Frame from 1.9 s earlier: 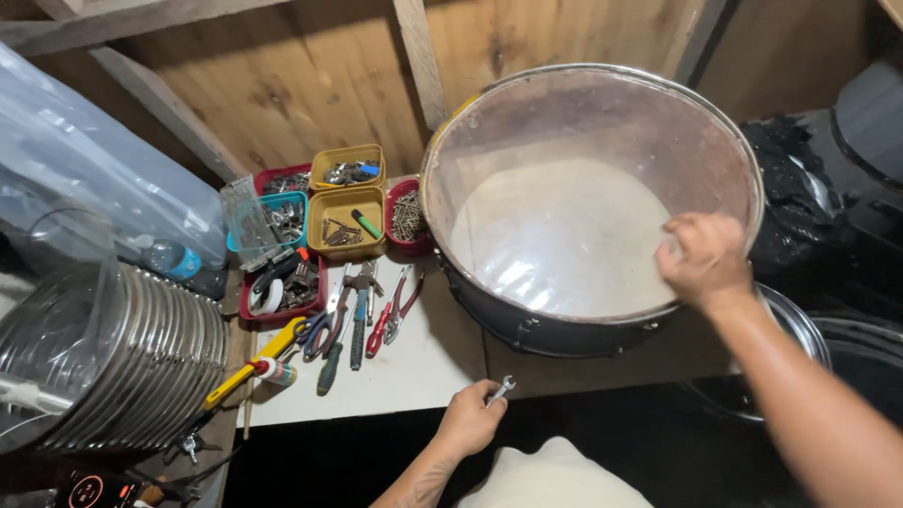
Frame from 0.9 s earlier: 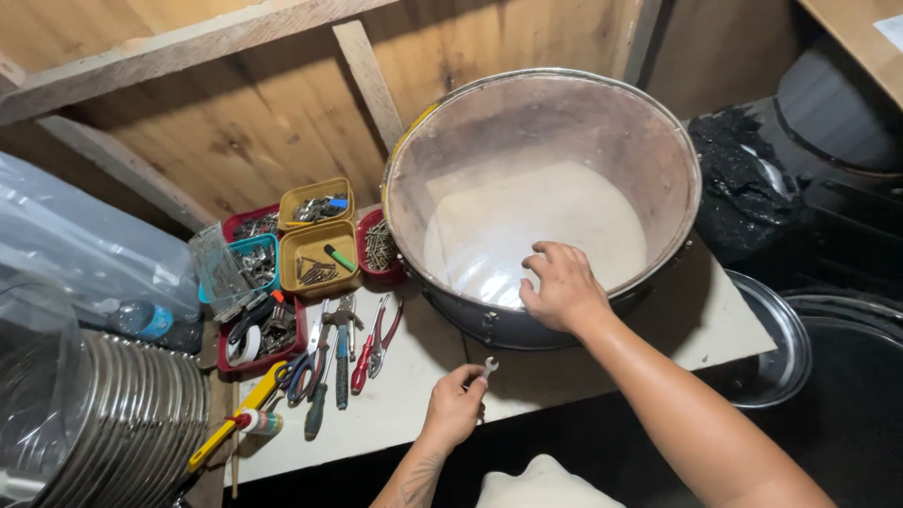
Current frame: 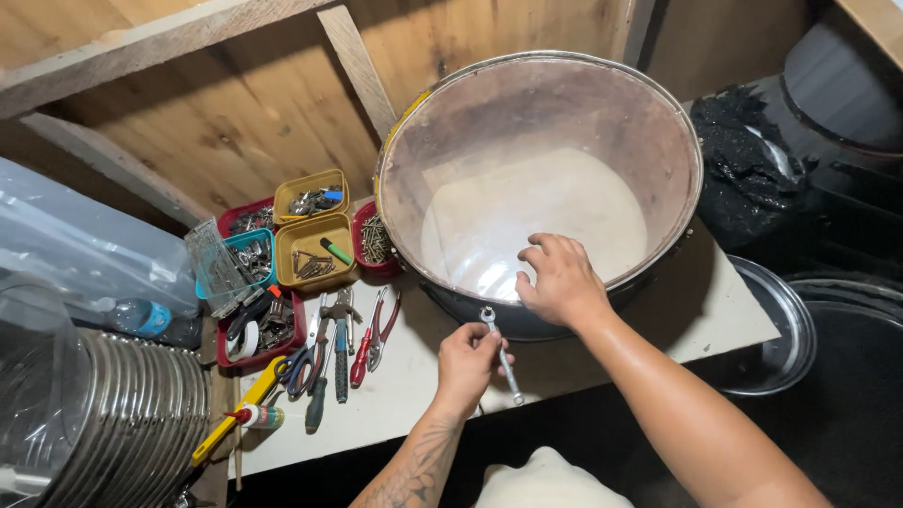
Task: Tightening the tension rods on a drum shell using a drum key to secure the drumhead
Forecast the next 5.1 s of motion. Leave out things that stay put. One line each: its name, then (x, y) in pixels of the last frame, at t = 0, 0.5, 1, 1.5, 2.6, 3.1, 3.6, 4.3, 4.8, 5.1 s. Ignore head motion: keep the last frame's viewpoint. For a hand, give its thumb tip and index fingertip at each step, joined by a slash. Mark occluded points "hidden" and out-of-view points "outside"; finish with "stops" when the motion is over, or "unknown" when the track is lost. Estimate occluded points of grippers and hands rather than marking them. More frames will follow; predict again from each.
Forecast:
small silver wrench: (502, 356) (525, 338) (473, 323) (467, 317) (460, 304) (490, 349) (470, 314) (472, 319) (486, 350) (476, 321)
left hand: (499, 333)/(496, 332) (507, 317)/(505, 321) (483, 327)/(485, 321) (474, 323)/(478, 323) (463, 308)/(450, 316) (490, 319)/(493, 320) (477, 311)/(470, 320) (479, 312)/(480, 317) (486, 318)/(494, 323) (482, 313)/(486, 315)

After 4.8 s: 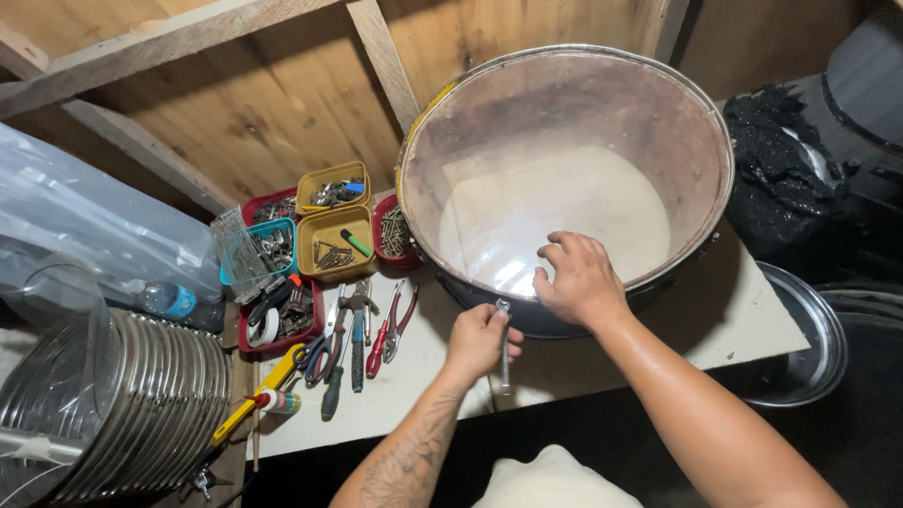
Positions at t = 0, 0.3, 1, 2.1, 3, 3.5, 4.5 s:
small silver wrench: (504, 347) (494, 318) (501, 334) (488, 306) (491, 309) (499, 321) (491, 313)
left hand: (505, 314)/(513, 320) (500, 309)/(505, 312) (503, 313)/(514, 320) (497, 306)/(486, 315) (497, 310)/(490, 315) (505, 314)/(515, 317) (497, 310)/(497, 316)

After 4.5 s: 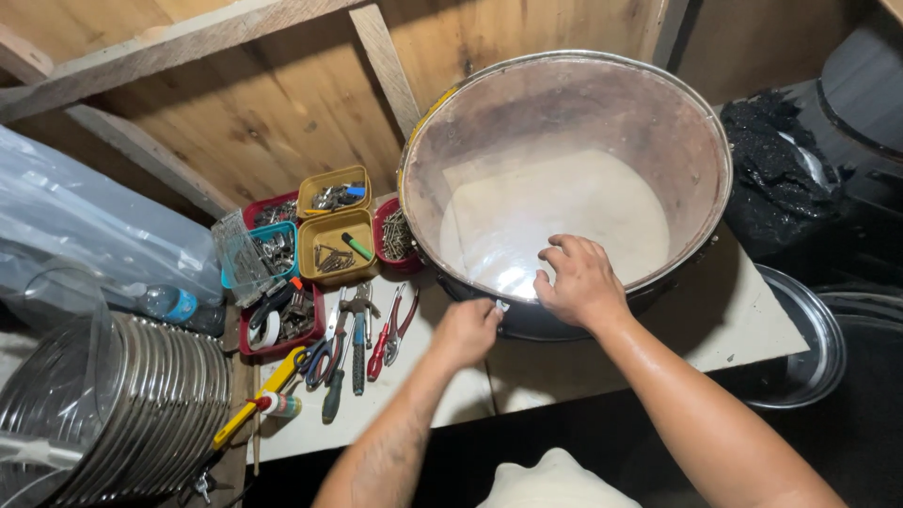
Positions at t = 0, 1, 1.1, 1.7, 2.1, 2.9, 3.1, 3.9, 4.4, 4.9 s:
small silver wrench: (492, 315) (490, 310) (492, 322) (496, 319) (496, 328) (496, 328) (512, 344) (490, 313) stops
left hand: (498, 311)/(498, 317) (498, 308)/(490, 316) (500, 315)/(504, 323) (500, 309)/(502, 322) (503, 317)/(509, 319) (500, 314)/(507, 316) (509, 313)/(516, 319) (492, 310)/(495, 308) stops

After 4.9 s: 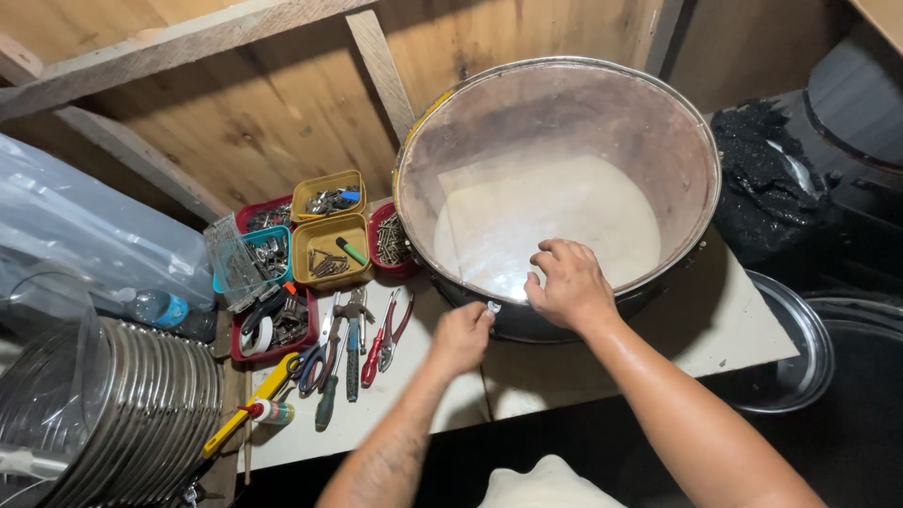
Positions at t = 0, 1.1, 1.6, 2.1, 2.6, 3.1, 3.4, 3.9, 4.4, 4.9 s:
small silver wrench: (485, 317) (487, 315) (496, 325) (489, 327) (485, 315) (496, 346) (496, 325) (488, 330) (483, 311) (505, 348)
left hand: (490, 312)/(492, 316) (489, 316)/(488, 318) (501, 317)/(510, 320) (493, 322)/(503, 327) (489, 311)/(489, 319) (496, 318)/(503, 320) (498, 317)/(509, 321) (493, 322)/(502, 326) (490, 310)/(489, 317) (499, 319)/(508, 322)

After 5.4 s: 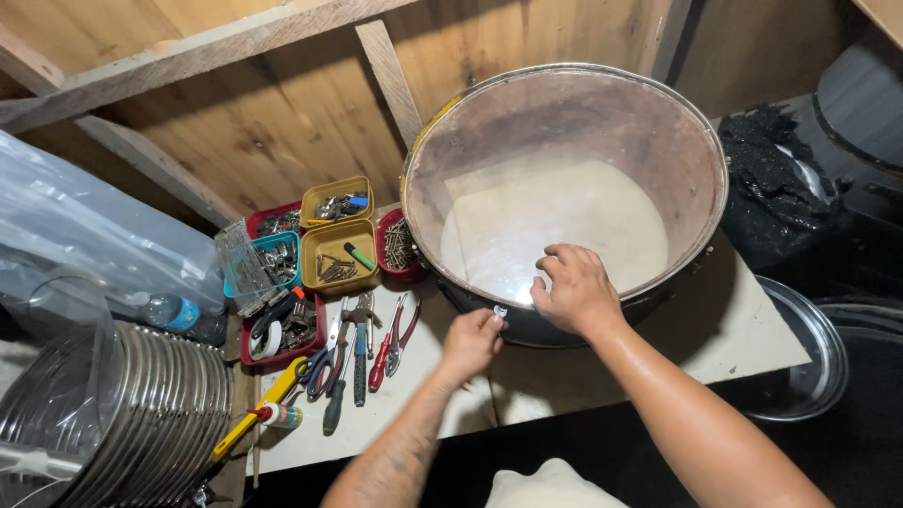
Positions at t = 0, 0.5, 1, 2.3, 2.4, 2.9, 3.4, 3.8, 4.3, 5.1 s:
small silver wrench: (492, 323) (503, 354) (490, 316) (493, 319) (494, 329) (495, 322) (506, 354) (491, 319) (502, 350) (489, 316)

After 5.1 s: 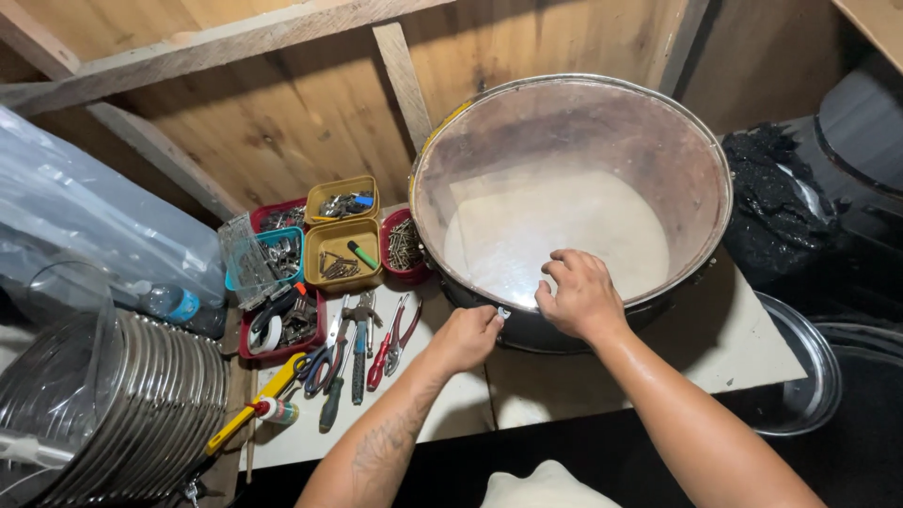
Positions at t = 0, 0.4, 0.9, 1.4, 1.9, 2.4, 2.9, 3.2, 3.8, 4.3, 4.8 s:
small silver wrench: (494, 319) (512, 354) (519, 353) (495, 313) (510, 354) (496, 314) (498, 323) (497, 315) (497, 322) (505, 351) (500, 312)
left hand: (500, 316)/(498, 326) (511, 327)/(520, 332) (511, 321)/(523, 330) (500, 316)/(486, 324) (509, 323)/(518, 329) (500, 315)/(490, 323) (503, 319)/(502, 329) (502, 317)/(493, 325) (501, 317)/(502, 328) (508, 322)/(517, 328) (498, 323)/(486, 321)

